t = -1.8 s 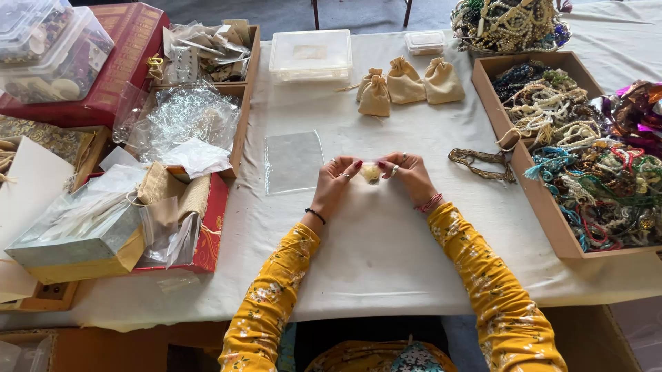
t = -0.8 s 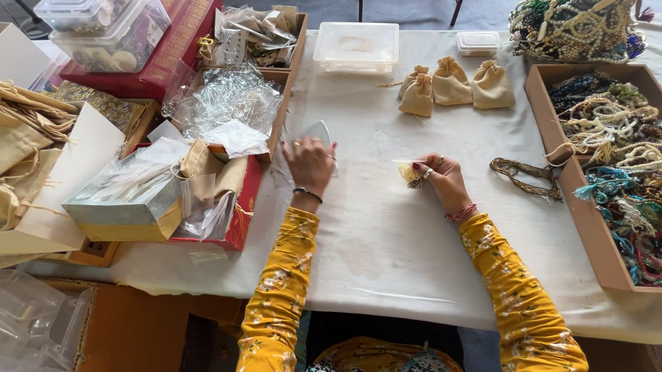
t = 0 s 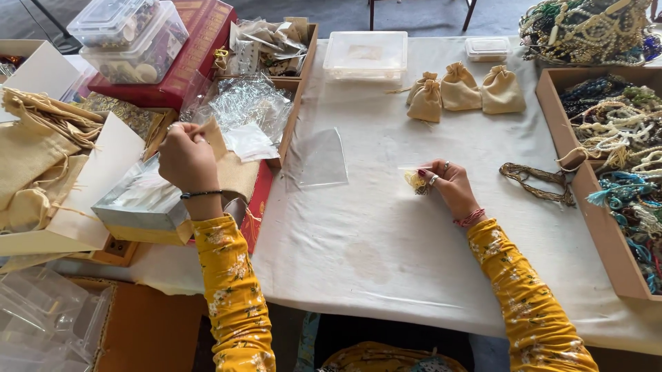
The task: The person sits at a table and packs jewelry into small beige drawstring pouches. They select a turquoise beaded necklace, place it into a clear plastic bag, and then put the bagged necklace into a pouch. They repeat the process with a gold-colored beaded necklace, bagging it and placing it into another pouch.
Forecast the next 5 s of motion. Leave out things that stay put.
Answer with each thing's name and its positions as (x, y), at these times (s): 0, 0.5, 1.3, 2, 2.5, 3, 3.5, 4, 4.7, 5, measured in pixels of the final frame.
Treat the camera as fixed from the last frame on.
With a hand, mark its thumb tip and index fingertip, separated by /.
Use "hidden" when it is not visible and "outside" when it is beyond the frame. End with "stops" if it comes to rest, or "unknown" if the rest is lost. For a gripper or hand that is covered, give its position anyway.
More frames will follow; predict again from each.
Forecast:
small plastic bag with gold jewelry: (415, 180) (415, 181) (415, 179) (419, 181) (421, 181) (420, 183) (423, 182) (422, 184) (426, 179) (429, 180)
large burlap drawstring pouch: (212, 139) (200, 116) (226, 159) (236, 165) stops
bunch of large beige pouches: hidden hidden (17, 158) outside outside outside outside outside (25, 150) (23, 156)
left hand: (198, 133)/(196, 131) (173, 111)/(172, 100) (257, 169)/(252, 167) (74, 160)/(55, 126) (14, 172)/outside (74, 131)/(75, 139) (35, 123)/(28, 121) outside outside outside
right hand: (423, 171)/(420, 170) (424, 173)/(419, 171) (426, 173)/(421, 172) (428, 173)/(424, 171) (431, 173)/(427, 169) (432, 174)/(427, 173) (433, 175)/(428, 174) (433, 174)/(428, 173) (437, 172)/(432, 169) (440, 170)/(435, 168)

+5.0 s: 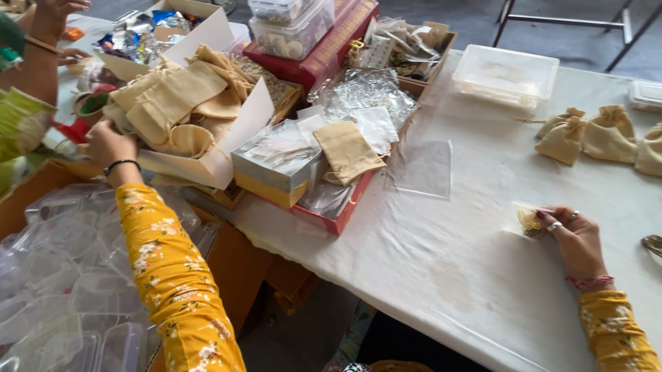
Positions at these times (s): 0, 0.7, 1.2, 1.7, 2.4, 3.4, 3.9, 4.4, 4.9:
small plastic bag with gold jewelry: (529, 221) (520, 222) hidden hidden (546, 226) (550, 229) (560, 210) (548, 211) (542, 216)
small beige drawstring pouch: hidden outside (518, 163) (519, 179) (539, 191) (501, 225) (497, 217) (496, 216) (501, 219)
small beige drawstring pouch: hidden (159, 6) (510, 205) (500, 220) (410, 151) (418, 156) stops
left hand: (126, 132)/(118, 125) (235, 57)/(227, 44) (509, 178)/(503, 158) (476, 192)/(498, 164) (448, 156)/(442, 144) (505, 215)/(509, 215) (507, 218)/(512, 209) stops
right hand: (545, 215)/(539, 211) (535, 214)/(528, 212) (547, 208)/(533, 199) (543, 208)/(539, 200) (562, 202)/(556, 196) (549, 212)/(538, 211) (574, 208)/(578, 200) (562, 209)/(571, 203) (546, 213)/(554, 206)

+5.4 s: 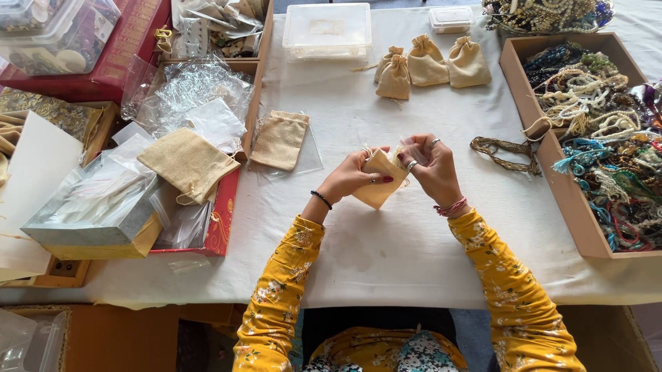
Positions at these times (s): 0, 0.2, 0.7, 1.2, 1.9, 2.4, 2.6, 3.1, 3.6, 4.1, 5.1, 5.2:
small beige drawstring pouch: (379, 180) (379, 183) (380, 188) (378, 182) (375, 186) (371, 191) (371, 189) (370, 194) (369, 173) (380, 164) (406, 91) (404, 89)
left hand: (390, 178)/(391, 154) (381, 180)/(390, 146) (392, 172)/(389, 139) (390, 167)/(388, 148) (385, 165)/(384, 169) (381, 171)/(381, 175) (381, 172)/(382, 172) (382, 172)/(384, 173) (355, 138)/(374, 143) (337, 136)/(354, 134) (350, 133)/(361, 132) (350, 132)/(361, 132)
right hand: (401, 156)/(404, 144) (396, 167)/(396, 156) (398, 160)/(395, 158) (396, 169)/(397, 157) (397, 166)/(392, 156) (390, 174)/(385, 171) (390, 173)/(383, 173) (388, 177)/(377, 173) (395, 169)/(389, 154) (423, 146)/(418, 141) (419, 100)/(422, 91) (418, 97)/(426, 86)

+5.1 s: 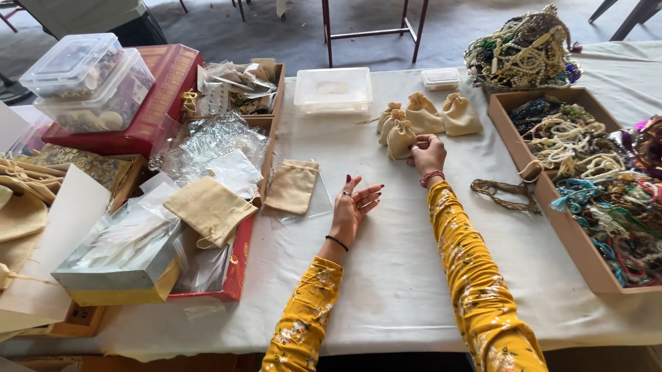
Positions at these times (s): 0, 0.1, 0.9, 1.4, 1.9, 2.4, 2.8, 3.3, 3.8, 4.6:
small beige drawstring pouch: (400, 141) (399, 139) (387, 102) (383, 97) (384, 95) (372, 122) stops
left hand: (351, 178)/(360, 177) (351, 177)/(361, 176) (350, 165)/(361, 166) (352, 165)/(364, 168) (354, 165)/(365, 167) (349, 179)/(348, 170) (333, 203)/(318, 185) (339, 205)/(322, 184) stops
right hand: (413, 146)/(414, 139) (412, 144)/(418, 134) (385, 123)/(397, 102) (371, 117)/(395, 94) (383, 121)/(397, 92) (394, 184)/(384, 168) (402, 203)/(402, 192) (577, 178)/(615, 164) (585, 190)/(604, 182) (582, 185)/(598, 171)

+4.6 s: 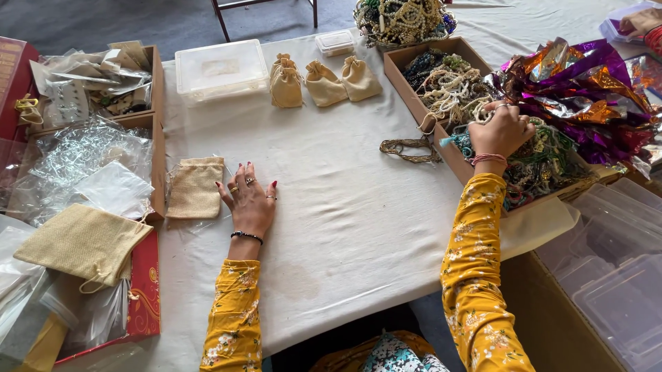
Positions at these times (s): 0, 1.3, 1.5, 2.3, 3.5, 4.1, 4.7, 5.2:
turquoise beaded necklace: (463, 144) (463, 144) (466, 142) (326, 184) (311, 191) (325, 199) (307, 194) (314, 190)
left hand: (275, 186)/(248, 165) (276, 186)/(249, 166) (277, 186)/(250, 165) (319, 193)/(320, 182) (267, 164)/(268, 178) (320, 193)/(323, 175) (286, 178)/(286, 180) (279, 184)/(277, 181)
right hand: (480, 124)/(489, 110) (498, 110)/(495, 104) (460, 142)/(468, 128) (331, 164)/(322, 157) (327, 186)/(322, 182) (336, 183)/(329, 194) (353, 173)/(346, 174) (356, 167)/(352, 165)

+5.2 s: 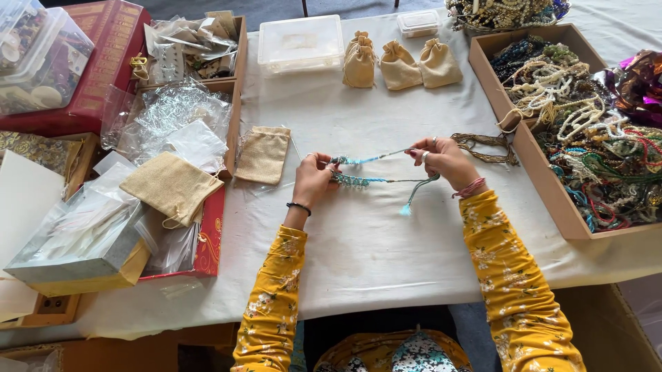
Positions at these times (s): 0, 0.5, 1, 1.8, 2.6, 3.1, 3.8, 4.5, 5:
clear plastic bag: (274, 164) (274, 164) (274, 164) (271, 150) (353, 176) (346, 186) (304, 158) (329, 189) (328, 169)
turquoise beaded necklace: (367, 172) (371, 174) (357, 171) (358, 170) (356, 176) (356, 176) (358, 174) (378, 172) (399, 158)
left hand: (335, 161)/(333, 158) (336, 166)/(331, 162) (311, 148)/(303, 152) (284, 140)/(279, 145) (345, 159)/(329, 136) (331, 167)/(332, 168) (295, 159)/(297, 140) (328, 163)/(314, 136) (360, 192)/(349, 163)
right hand: (415, 154)/(410, 151) (410, 159)/(410, 148) (400, 167)/(402, 151) (400, 167)/(402, 150) (381, 167)/(372, 159) (384, 160)/(377, 156) (369, 178)/(370, 173) (371, 182)/(375, 171) (398, 151)/(395, 140)

